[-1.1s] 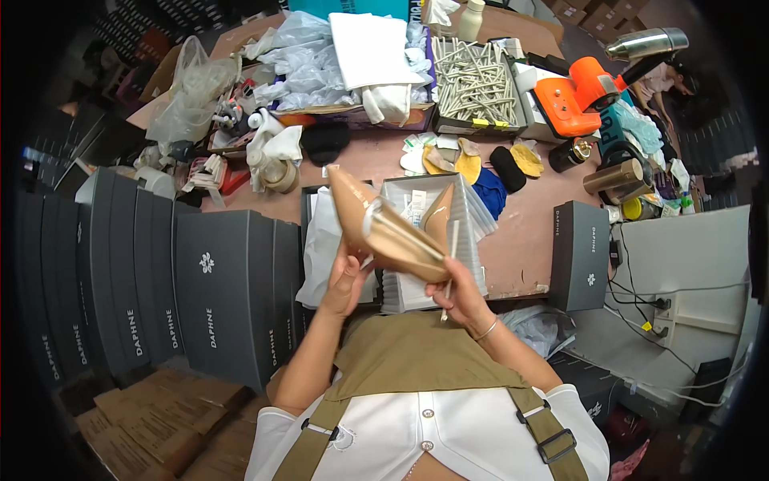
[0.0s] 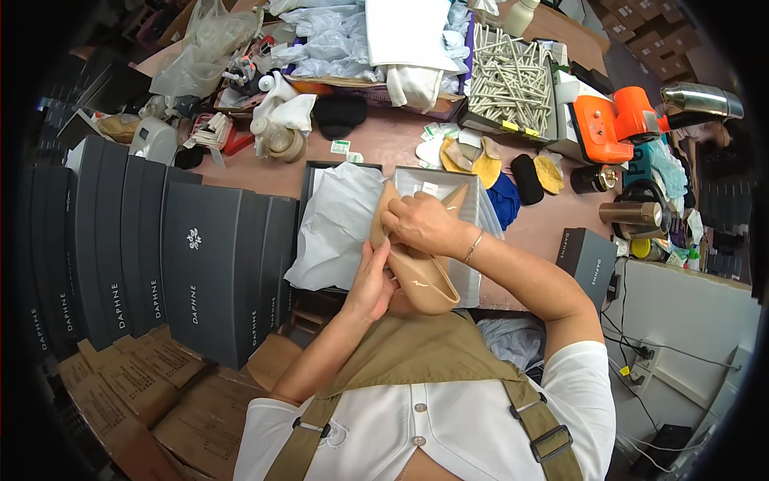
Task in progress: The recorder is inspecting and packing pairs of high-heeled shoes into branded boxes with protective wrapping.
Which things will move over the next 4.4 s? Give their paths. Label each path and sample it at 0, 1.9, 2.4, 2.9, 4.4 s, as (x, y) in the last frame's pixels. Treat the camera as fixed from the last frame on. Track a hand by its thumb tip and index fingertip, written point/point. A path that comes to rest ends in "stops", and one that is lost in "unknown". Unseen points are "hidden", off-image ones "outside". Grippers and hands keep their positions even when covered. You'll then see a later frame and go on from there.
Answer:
nude patent high-heeled shoe: (415, 267) (442, 335) (422, 340) (426, 302) (381, 290)
white toe-shaping insert: hidden (436, 208) (436, 208) (436, 208) (420, 212)
left hand: (384, 239)/(392, 232) (419, 331)/(419, 306) (398, 351)/(396, 305) (401, 211)/(409, 217) (330, 262)/(367, 252)
right hand: (398, 234)/(396, 221) (455, 349)/(431, 262) (456, 353)/(414, 268) (444, 355)/(452, 303) (416, 218)/(409, 206)

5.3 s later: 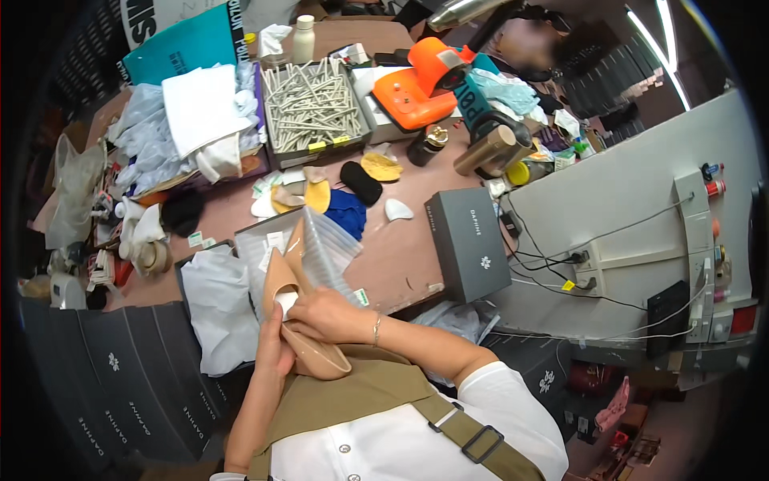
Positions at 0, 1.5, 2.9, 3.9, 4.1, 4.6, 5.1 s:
nude patent high-heeled shoe: (300, 327) (261, 345) (232, 306) (223, 314) stops
nude patent high-heeled shoe: (297, 256) (297, 256) (299, 275) (303, 322) (265, 316) (258, 327) (235, 311)
white toe-shaping insert: (286, 301) (219, 341) hidden hidden hidden hidden hidden
white toe-shaping insert: hidden hidden hidden hidden (245, 303) (261, 288) (278, 271)
crumpled tissue wad: hidden hidden hidden hidden (293, 271) (282, 300) (282, 300)
left hand: (273, 303)/(288, 295) (238, 343)/(238, 333) (232, 323)/(206, 299) (254, 301)/(278, 290) (225, 307)/(248, 292) (219, 313)/(242, 298) (225, 327)/(232, 291)
right hand: (301, 317)/(301, 305) (295, 281)/(283, 253) (304, 282)/(316, 251) (273, 305)/(273, 295) (293, 283)/(297, 273) (284, 296)/(276, 286) (234, 277)/(221, 269)

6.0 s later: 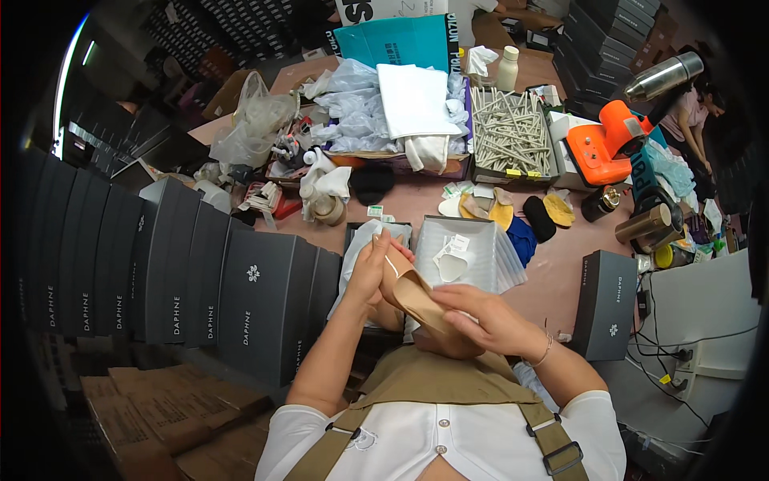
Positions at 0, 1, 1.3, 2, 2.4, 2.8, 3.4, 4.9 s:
nude patent high-heeled shoe: (418, 301) (429, 318) (421, 318) (407, 317) (417, 311) (412, 319) (412, 314) (410, 305)
white toe-shaping insert: (451, 267) (451, 267) (451, 267) (450, 258) (405, 290) (398, 296) (399, 290) (408, 286)
left hand: (384, 230)/(400, 246) (398, 245)/(411, 254) (390, 245)/(406, 250) (367, 298)/(408, 292) (379, 286)/(410, 280) (379, 290)/(405, 284) (373, 288)/(401, 280) (403, 292)/(418, 292)
right hand: (448, 324)/(431, 292) (425, 308)/(420, 297) (392, 289)/(393, 266) (465, 266)/(456, 249) (429, 319)/(417, 299) (413, 311)/(413, 306) (421, 304)/(419, 299) (473, 265)/(483, 256)

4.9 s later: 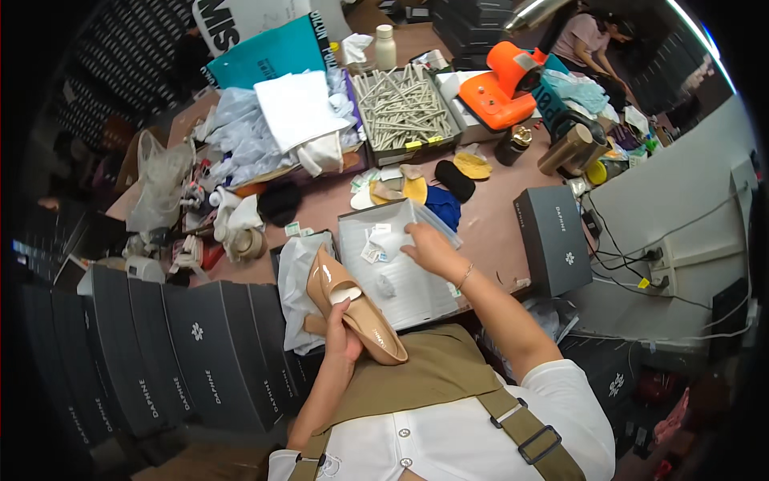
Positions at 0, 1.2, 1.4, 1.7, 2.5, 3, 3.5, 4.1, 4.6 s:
nude patent high-heeled shoe: (316, 325) (316, 325) (316, 325) (316, 325) (316, 325) (316, 325) (324, 296) (316, 289) (337, 292)
nude patent high-heeled shoe: (354, 310) (351, 315) (345, 313) (363, 315) (418, 298) (412, 293) (378, 275) (377, 272) (391, 273)
white toe-shaping insert: hidden hidden hidden hidden hidden hidden (324, 278) (310, 267) hidden
white toe-shaping insert: (345, 292) (328, 298) (325, 298) (341, 290) hidden hidden (370, 261) (367, 255) hidden
crumpled tissue wad: hidden hidden hidden hidden hidden hidden (326, 284) (313, 274) hidden
crumpled tissue wad: (386, 286) (375, 281) (372, 280) (349, 315) (403, 285) (392, 277) (371, 268) (368, 263) hidden
left hand: (343, 300)/(358, 294) (327, 303)/(353, 296) (318, 306)/(340, 296) (338, 299)/(357, 291) (383, 284)/(412, 271) (371, 283)/(406, 266) (324, 300)/(307, 294) (322, 305)/(320, 294) (343, 319)/(345, 288)
right hand: (401, 249)/(408, 237) (387, 293)/(383, 270) (373, 283)/(369, 268) (354, 312)/(349, 295) (410, 287)/(408, 275) (397, 274)/(379, 229) (401, 271)/(386, 248) (393, 286)/(384, 272) (405, 304)/(385, 281)

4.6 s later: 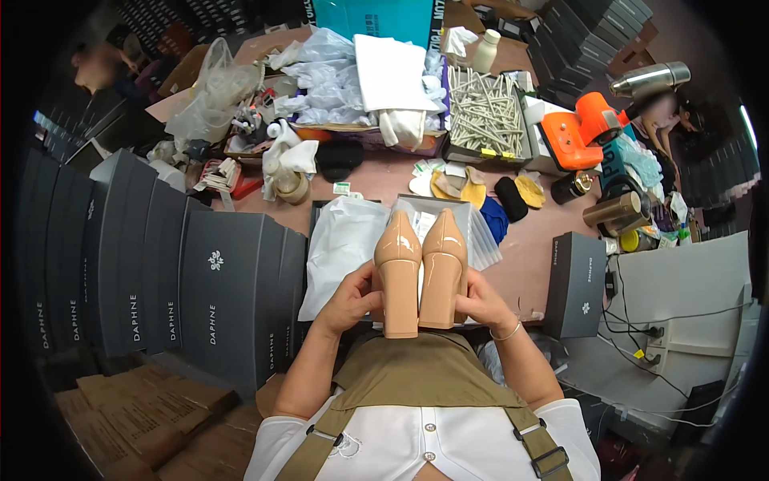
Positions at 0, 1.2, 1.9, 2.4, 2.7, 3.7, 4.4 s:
nude patent high-heeled shoe: (399, 267) (444, 279) (433, 273) (410, 296) (385, 289) (429, 308) (415, 347)
nude patent high-heeled shoe: (442, 265) (491, 282) (512, 266) stops
white toe-shaping insert: hidden hidden (396, 245) (389, 273) (366, 259) hidden hidden
crumpled tissue wad: hidden hidden (403, 251) (392, 277) (372, 266) hidden hidden
white translucent dust bag: (340, 250) (340, 250) (340, 250) (340, 250) (340, 250) (369, 259) (345, 323)
left hand: (388, 295)/(394, 265) (430, 266)/(441, 258) (378, 288)/(342, 240) (340, 248)/(366, 240) (329, 239)/(360, 232) (338, 269)/(335, 257) (358, 341)/(363, 332)
right hand: (449, 299)/(434, 271) (506, 278)/(487, 269) (483, 289)/(454, 260) (474, 313)/(447, 283) (415, 367)/(422, 302) (483, 298)/(449, 305) (472, 346)/(439, 343)

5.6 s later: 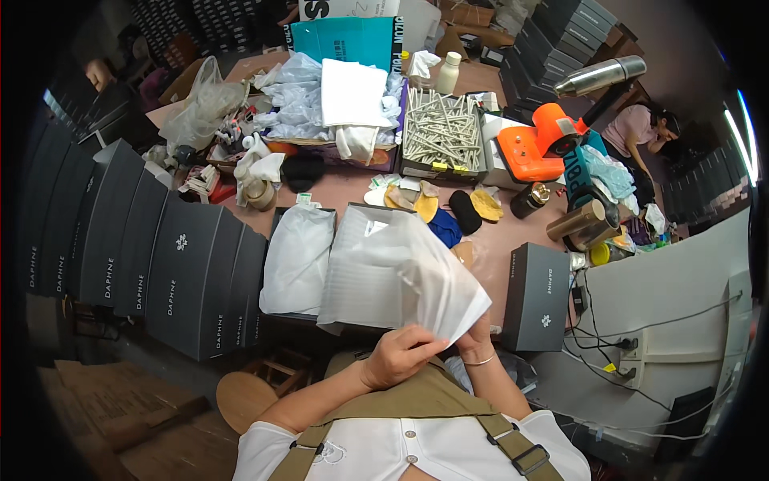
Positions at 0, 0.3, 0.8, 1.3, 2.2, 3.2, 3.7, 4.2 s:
nude patent high-heeled shoe: (435, 289) (423, 286) (421, 241) (386, 236) (440, 270) (354, 282) hidden hidden
nude patent high-heeled shoe: (464, 255) (464, 255) (464, 255) (464, 255) (464, 255) (464, 255) (464, 255) (461, 273)
white translucent dust bag: (415, 274) (427, 273) (390, 232) (361, 235) (404, 256) (359, 273) (383, 260) (383, 260)
white ribbed foam sheet: (367, 277) (367, 277) (367, 277) (367, 277) (363, 268) (382, 274) (388, 262) (383, 277)
left hand: (432, 354)/(444, 339) (344, 256)/(369, 253) (388, 299)/(404, 301) (380, 333)/(378, 345) (372, 323)/(371, 307) (316, 307)/(330, 317) (365, 321)/(372, 299) (390, 295)/(385, 260)
right hand: (478, 288)/(451, 272) (467, 294)/(454, 273) (425, 296)/(421, 269) (405, 300)/(391, 276) (449, 264)/(432, 253) (359, 302)/(372, 281) (354, 298)/(363, 279) (450, 305)/(469, 295)

